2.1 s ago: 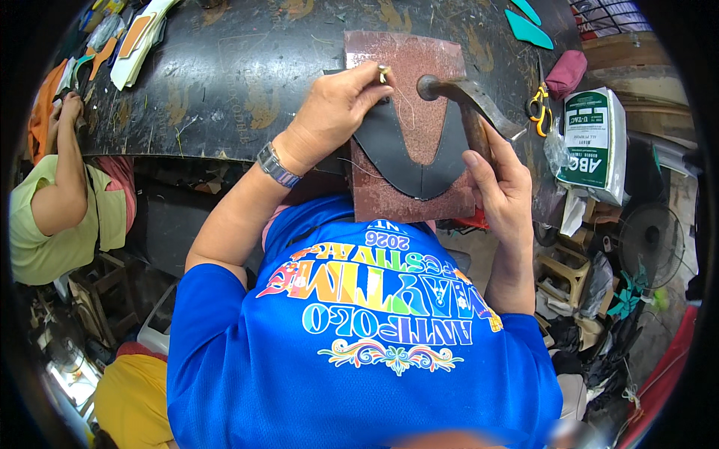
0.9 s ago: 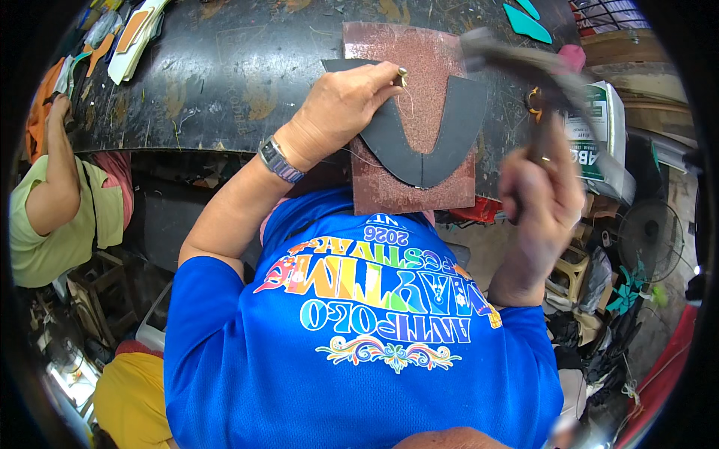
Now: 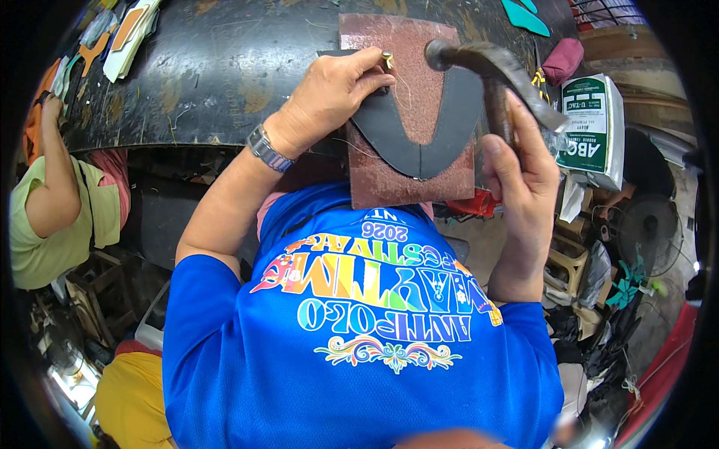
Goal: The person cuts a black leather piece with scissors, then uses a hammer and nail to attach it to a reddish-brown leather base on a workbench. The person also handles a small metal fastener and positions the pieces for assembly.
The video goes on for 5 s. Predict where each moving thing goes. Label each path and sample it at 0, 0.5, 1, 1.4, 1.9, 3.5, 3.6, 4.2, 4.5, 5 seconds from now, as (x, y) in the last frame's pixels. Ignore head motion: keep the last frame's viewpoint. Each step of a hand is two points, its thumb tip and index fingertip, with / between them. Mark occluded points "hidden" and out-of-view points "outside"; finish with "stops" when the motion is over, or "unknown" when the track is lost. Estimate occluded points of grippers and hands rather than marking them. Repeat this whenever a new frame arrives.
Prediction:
claw hammer with wooden handle: (495, 85) (454, 130) (516, 97) (609, 132) (492, 105) (615, 165) (522, 120) (501, 120) (494, 119) (502, 126)
small metal punch with yellow tie: (386, 65) (378, 53) (385, 66) (410, 85) (381, 69) (416, 98) (417, 99) (391, 83) (390, 84) (421, 110)
left hand: (386, 79)/(385, 69) (383, 69)/(382, 62) (391, 81)/(385, 73) (404, 100)/(402, 85) (387, 83)/(388, 77) (405, 111)/(405, 96) (403, 110)/(402, 96) (391, 96)/(393, 87) (392, 99)/(395, 89) (406, 117)/(410, 107)
right hand: (488, 139)/(500, 90) (462, 159)/(465, 126) (502, 153)/(513, 107) (531, 193)/(535, 136) (487, 160)/(497, 117) (539, 203)/(531, 177) (493, 176)/(494, 151) (490, 173)/(503, 125) (484, 176)/(496, 127) (496, 195)/(499, 151)

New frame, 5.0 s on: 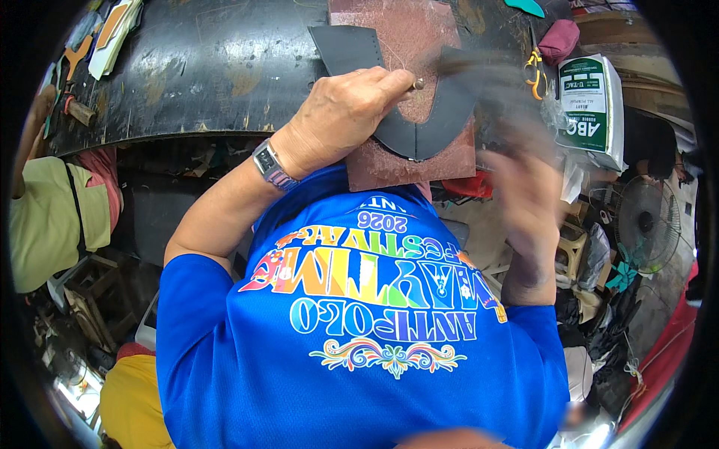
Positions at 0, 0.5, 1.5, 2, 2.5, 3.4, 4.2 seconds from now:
claw hammer with wooden handle: (506, 95) (523, 68) (485, 89) (454, 109) (454, 107) (482, 75) (573, 92)
small metal punch with yellow tie: (417, 84) (290, 35) outside (354, 47) (360, 50) (359, 51) (394, 69)
black U-shaped leather piece: (416, 139) (412, 141) (412, 141) (387, 132) (387, 133) (389, 130) (393, 130)
left hand: (401, 92)/(405, 82) (302, 36)/(307, 31) outside (363, 63)/(363, 55) (366, 66)/(366, 57) (368, 67)/(365, 59) (379, 85)/(380, 71)
right hand: (503, 168)/(504, 122) (491, 85)/(505, 76) (472, 125)/(481, 94) (448, 151)/(455, 109) (450, 151)/(457, 109) (477, 129)/(480, 92) (507, 158)/(514, 116)

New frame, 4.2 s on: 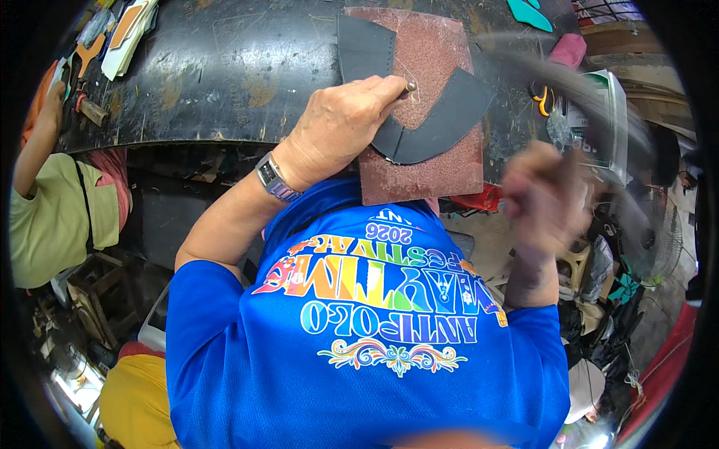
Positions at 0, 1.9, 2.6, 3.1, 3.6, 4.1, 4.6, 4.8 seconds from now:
claw hammer with wooden handle: (579, 118) (479, 111) (599, 137) (491, 116) (629, 205) (499, 122) (625, 213) (505, 122)
small metal punch with yellow tie: (409, 88) (382, 85) (410, 102) (385, 87) (416, 104) (389, 89) (419, 109) (387, 80)
left hand: (394, 103)/(395, 89) (384, 102)/(387, 92) (398, 118)/(397, 104) (388, 105)/(388, 95) (401, 119)/(402, 105) (393, 108)/(391, 98) (406, 128)/(410, 110) (392, 101)/(394, 93)
right hand: (515, 180)/(522, 140) (478, 165)/(486, 119) (506, 196)/(511, 143) (485, 175)/(495, 128) (538, 198)/(532, 170) (493, 176)/(502, 130) (545, 200)/(557, 144) (501, 170)/(508, 131)

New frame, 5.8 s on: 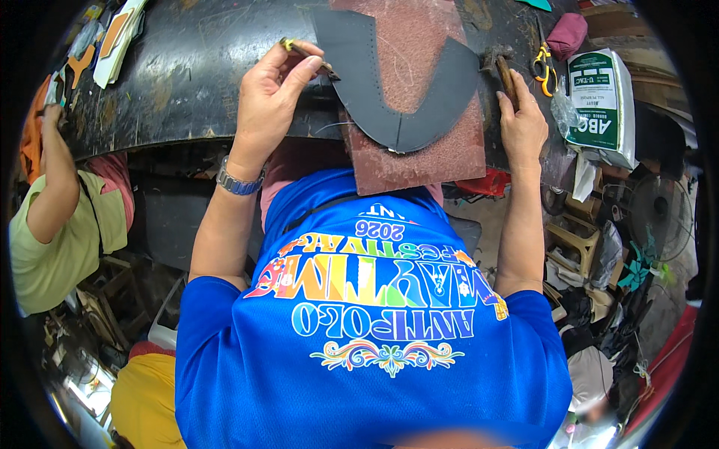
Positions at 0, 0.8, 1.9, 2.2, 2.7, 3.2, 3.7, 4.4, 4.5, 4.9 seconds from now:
claw hammer with wooden handle: (504, 75) hidden (513, 42) (472, 43) (472, 23) (477, 20) hidden (446, 58) (443, 50) (456, 47)
small metal punch with yellow tie: (308, 56) (331, 45) (362, 14) (383, 18) (365, 9) (386, 20) (393, 23) (359, 15) stops
black U-shaped leather piece: (401, 131) (377, 31) (387, 36) (394, 40) (391, 36) (399, 37) (403, 37) (385, 32) stops
left hand: (314, 58)/(319, 53) (335, 51)/(341, 37) (368, 25)/(370, 18) (378, 29)/(378, 20) (375, 22)/(373, 17) (382, 34)/(384, 22) (385, 38)/(385, 26) (366, 26)/(366, 20) stops
right hand: (500, 94)/(516, 69) (485, 50)/(480, 36) (512, 85)/(516, 62) (482, 83)/(488, 53) (479, 74)/(484, 41) (484, 74)/(489, 37) (545, 70)/(565, 11) (452, 89)/(453, 54) (451, 87)/(454, 51) (462, 86)/(470, 50)

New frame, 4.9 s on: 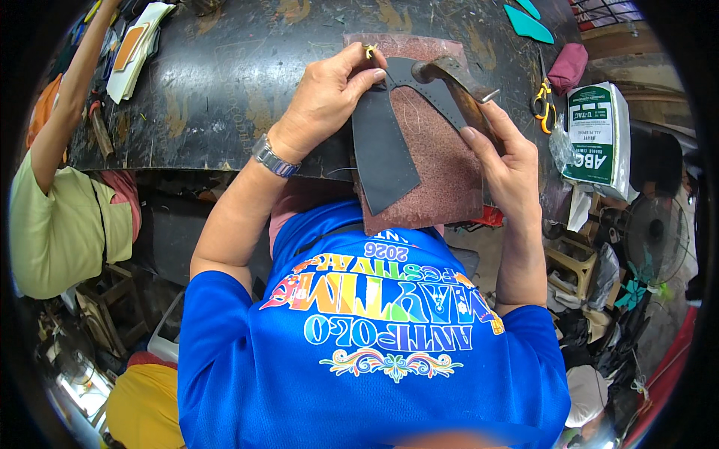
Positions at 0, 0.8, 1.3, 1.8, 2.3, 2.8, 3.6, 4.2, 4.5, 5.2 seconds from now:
claw hammer with wooden handle: (462, 94) (461, 91) (472, 87) (472, 95) (473, 109) (478, 99) (485, 98) (646, 177) (648, 206) (505, 108)
small metal punch with yellow tie: (373, 58) (387, 63) (382, 56) (377, 63) (384, 64) (379, 69) (378, 70) (380, 70) (400, 83) (391, 78)
left hand: (380, 73)/(380, 65) (386, 79)/(386, 67) (384, 74)/(384, 62) (385, 79)/(381, 70) (386, 78)/(384, 70) (385, 84)/(383, 77) (383, 86)/(383, 77) (385, 87)/(385, 78) (393, 98)/(395, 85) (389, 98)/(389, 85)
right hand: (465, 134)/(474, 98) (466, 133)/(474, 93) (477, 139)/(487, 94) (475, 144)/(483, 102) (478, 147)/(482, 105) (483, 150)/(491, 109) (487, 153)/(498, 105) (625, 207)/(641, 126) (608, 212)/(628, 133) (506, 165)/(517, 121)

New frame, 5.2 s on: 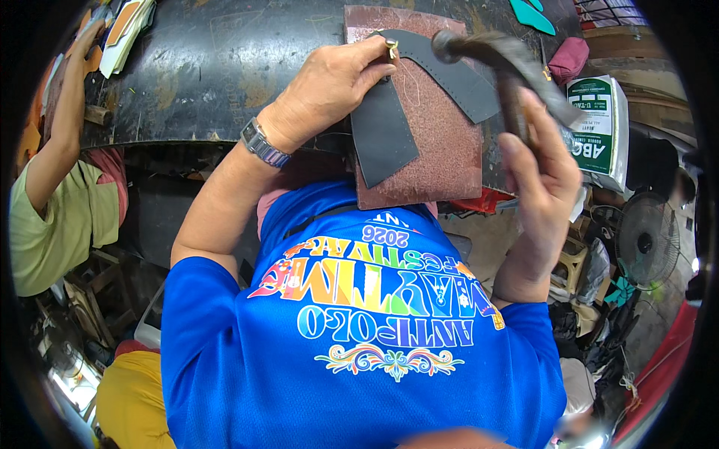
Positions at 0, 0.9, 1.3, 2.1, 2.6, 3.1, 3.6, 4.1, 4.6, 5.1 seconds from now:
claw hammer with wooden handle: (510, 81) (497, 89) (460, 117) (478, 99) (487, 108) (520, 101) (486, 104) (448, 142) (466, 134) (493, 118)
small metal punch with yellow tie: (391, 49) (387, 54) (397, 52) (383, 58) (388, 51) (403, 68) (383, 57) (378, 60) (378, 67) (403, 80)
left hand: (389, 69)/(389, 57) (388, 70)/(390, 59) (391, 68)/(390, 60) (389, 80)/(389, 66) (392, 73)/(391, 63) (398, 89)/(398, 75) (385, 74)/(389, 67) (385, 76)/(387, 72) (387, 84)/(386, 77) (401, 99)/(395, 86)
right hand: (510, 137)/(521, 95) (495, 148)/(508, 104) (473, 155)/(476, 117) (481, 153)/(488, 119) (494, 157)/(499, 122) (517, 170)/(532, 125) (486, 152)/(493, 113) (446, 179)/(452, 146) (463, 173)/(471, 142) (491, 166)/(495, 134)

